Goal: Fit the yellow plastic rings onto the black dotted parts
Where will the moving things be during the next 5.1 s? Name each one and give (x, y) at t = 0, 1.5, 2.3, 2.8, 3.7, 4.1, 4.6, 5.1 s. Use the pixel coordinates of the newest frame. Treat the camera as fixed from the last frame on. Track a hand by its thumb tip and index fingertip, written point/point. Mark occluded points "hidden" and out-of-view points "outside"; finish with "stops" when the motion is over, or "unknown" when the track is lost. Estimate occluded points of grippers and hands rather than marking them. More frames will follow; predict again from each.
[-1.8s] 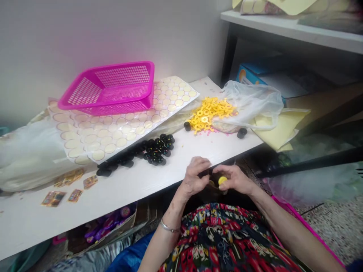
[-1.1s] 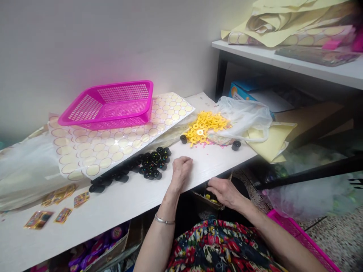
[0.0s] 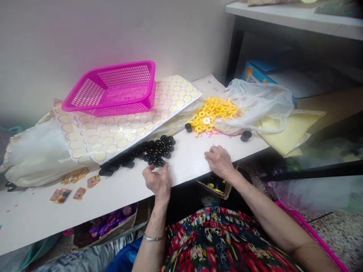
black dotted part: (158, 169) (192, 165) (196, 162) (196, 161) (195, 162) (198, 164) stops
yellow plastic ring: hidden hidden hidden (209, 153) (197, 161) stops
left hand: (166, 164)/(155, 165) (198, 166)/(198, 162) (201, 166)/(197, 158) (200, 165)/(197, 157) (201, 167)/(199, 158) (196, 158)/(199, 159) stops
right hand: (208, 157)/(208, 160) (196, 163)/(195, 165) (198, 132)/(198, 131) (217, 156)/(208, 155) (198, 164)/(195, 163) (195, 164)/(194, 161) (196, 155)/(196, 159) (195, 152)/(198, 160)

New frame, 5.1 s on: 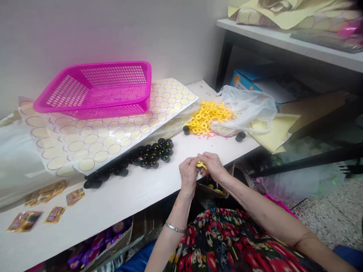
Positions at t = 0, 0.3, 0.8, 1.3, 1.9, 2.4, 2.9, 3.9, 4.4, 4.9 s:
black dotted part: (200, 168) (201, 167) hidden hidden (201, 166) (212, 177) (214, 180) (217, 185) hidden hidden
yellow plastic ring: (200, 164) (201, 163) (202, 160) (200, 164) (202, 164) (215, 175) (217, 179) (219, 182) hidden hidden
black dotted part: hidden hidden hidden hidden hidden hidden hidden (145, 164) (174, 168) (191, 156)
left hand: (198, 157)/(200, 162) (199, 157)/(201, 162) (202, 155)/(200, 163) (204, 155)/(201, 162) (207, 170)/(203, 163) (217, 177)/(217, 176) (219, 182)/(218, 179) (151, 167)/(145, 158) (178, 169)/(173, 162) (195, 160)/(191, 152)
right hand: (198, 154)/(200, 162) (197, 155)/(199, 161) (197, 165)/(201, 160) (201, 162)/(200, 161) (206, 174)/(207, 167) (213, 184)/(204, 169) (216, 190)/(206, 176) (218, 187)/(216, 180) (216, 167)/(213, 168) (209, 138)/(208, 140)

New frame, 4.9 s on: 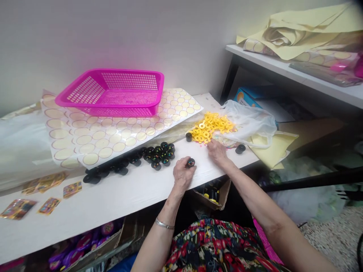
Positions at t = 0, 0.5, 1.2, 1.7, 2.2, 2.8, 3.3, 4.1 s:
yellow plastic ring: hidden hidden hidden hidden hidden (203, 135) (193, 162) (195, 162)
left hand: (194, 166)/(191, 158) (194, 166)/(193, 159) (198, 166)/(196, 163) (195, 167)/(196, 163) (196, 168)/(195, 162) (196, 169)/(194, 160) (187, 162)/(189, 158) (192, 161)/(195, 163)
right hand: (210, 147)/(208, 149) (205, 156)/(204, 158) (198, 158)/(197, 160) (195, 163)/(192, 164) (204, 141)/(205, 139) (204, 136)/(205, 136) (194, 165)/(193, 163) (196, 157)/(193, 160)

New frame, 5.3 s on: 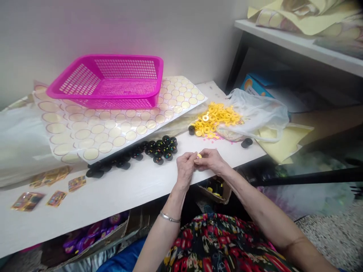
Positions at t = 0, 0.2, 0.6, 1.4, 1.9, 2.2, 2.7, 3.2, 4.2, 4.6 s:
black dotted part: hidden hidden hidden (206, 174) (215, 187) (215, 188) (220, 192) hidden hidden hidden
yellow plastic ring: (199, 156) (199, 158) (199, 158) (207, 173) (218, 185) (217, 185) (223, 189) hidden hidden hidden
left hand: (197, 153)/(198, 157) (200, 153)/(198, 160) (202, 151)/(198, 158) (212, 181)/(208, 170) (220, 187)/(223, 185) (219, 189)/(222, 187) (183, 175)/(182, 172) unknown
right hand: (194, 161)/(198, 159) (193, 162)/(198, 158) (194, 162)/(198, 157) (218, 190)/(208, 167) (217, 198)/(207, 177) (216, 195)/(207, 180) (219, 193)/(214, 183) (222, 182)/(220, 182) (207, 147)/(205, 149) (207, 149)/(205, 151)

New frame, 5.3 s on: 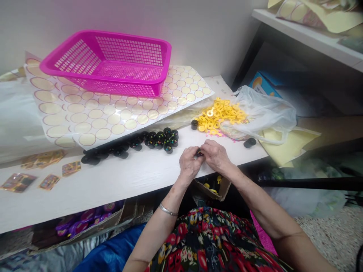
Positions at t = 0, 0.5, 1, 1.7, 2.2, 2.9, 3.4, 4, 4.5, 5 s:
black dotted part: (199, 153) (198, 153) (199, 152) (199, 152) (198, 152) (201, 154) (202, 158) (202, 155) (200, 154) (206, 175)
yellow plastic ring: hidden hidden (204, 128) (211, 148) (202, 149) (203, 150) (202, 154) (202, 153) (201, 152) (207, 174)
left hand: (201, 157)/(202, 151) (200, 156)/(202, 152) (203, 157)/(201, 151) (203, 157)/(201, 150) (203, 156)/(201, 151) (200, 148)/(203, 150) (203, 148)/(204, 150) (205, 145)/(201, 154) (212, 158)/(206, 152) (210, 181)/(218, 173)
right hand: (203, 150)/(201, 154) (203, 152)/(200, 155) (206, 128)/(206, 131) (213, 149)/(218, 151) (205, 153)/(204, 149) (200, 155)/(201, 150) (203, 146)/(202, 150) (205, 145)/(204, 151) (206, 149)/(207, 152) (220, 169)/(212, 169)

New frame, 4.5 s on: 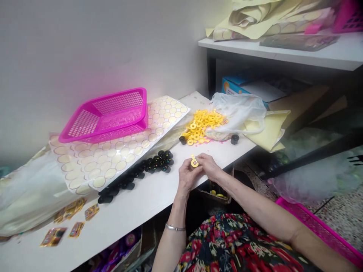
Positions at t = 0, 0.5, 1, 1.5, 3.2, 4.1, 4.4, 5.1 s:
black dotted part: (194, 165) (203, 182) (213, 192) (213, 190) hidden (219, 193) stops
yellow plastic ring: (195, 162) (204, 181) (217, 192) (219, 188) hidden (219, 187) stops
black dotted part: hidden hidden hidden hidden (187, 167) (192, 162) stops
left hand: (202, 165)/(198, 161) (206, 187)/(210, 177) (218, 200)/(223, 194) (218, 196)/(219, 187) (190, 169)/(186, 165) (196, 164)/(193, 161) stops
right hand: (195, 159)/(197, 162) (208, 173)/(204, 176) (218, 202)/(208, 192) (222, 199)/(208, 183) unknown

